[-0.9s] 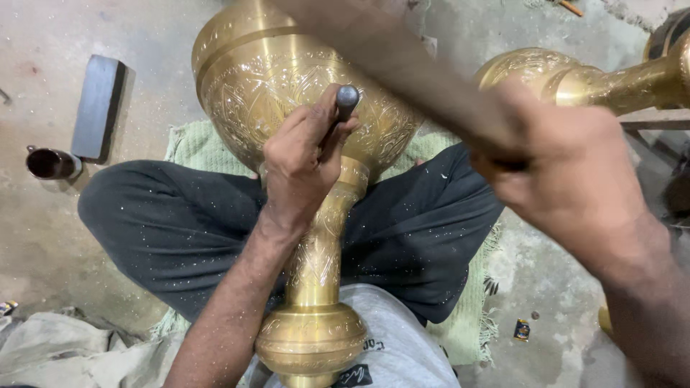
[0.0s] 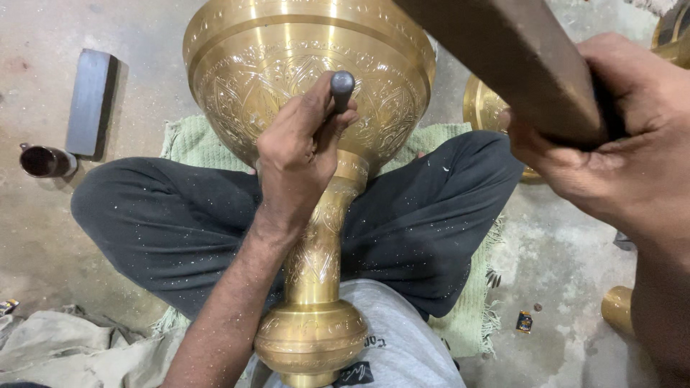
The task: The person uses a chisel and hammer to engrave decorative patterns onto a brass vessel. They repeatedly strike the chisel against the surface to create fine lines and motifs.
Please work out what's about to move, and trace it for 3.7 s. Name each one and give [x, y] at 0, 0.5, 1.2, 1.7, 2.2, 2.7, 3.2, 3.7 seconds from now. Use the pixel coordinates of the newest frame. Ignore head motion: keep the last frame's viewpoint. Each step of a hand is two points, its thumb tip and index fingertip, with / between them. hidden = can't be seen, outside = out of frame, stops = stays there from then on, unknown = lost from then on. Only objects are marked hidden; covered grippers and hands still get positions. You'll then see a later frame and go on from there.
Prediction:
steel engraving chisel: [339, 97] [336, 112] [347, 113] [365, 105] [379, 112] [387, 128] [387, 148] [403, 101]
flat wooden mallet stick: [512, 54] [380, 76] [384, 79] [432, 78] [463, 88] [471, 119] [521, 161] [483, 150]
left hand: [346, 112]/[332, 72] [348, 115]/[336, 82] [354, 116]/[354, 91] [366, 118]/[380, 87] [366, 119]/[397, 96] [370, 122]/[407, 109] [383, 142]/[404, 135] [378, 116]/[411, 105]
right hand: [506, 122]/[536, 84] [488, 128]/[504, 100] [485, 144]/[498, 126] [485, 155]/[489, 133] [470, 165]/[486, 154] [445, 182]/[457, 181] [431, 182]/[439, 195] [416, 191]/[429, 193]

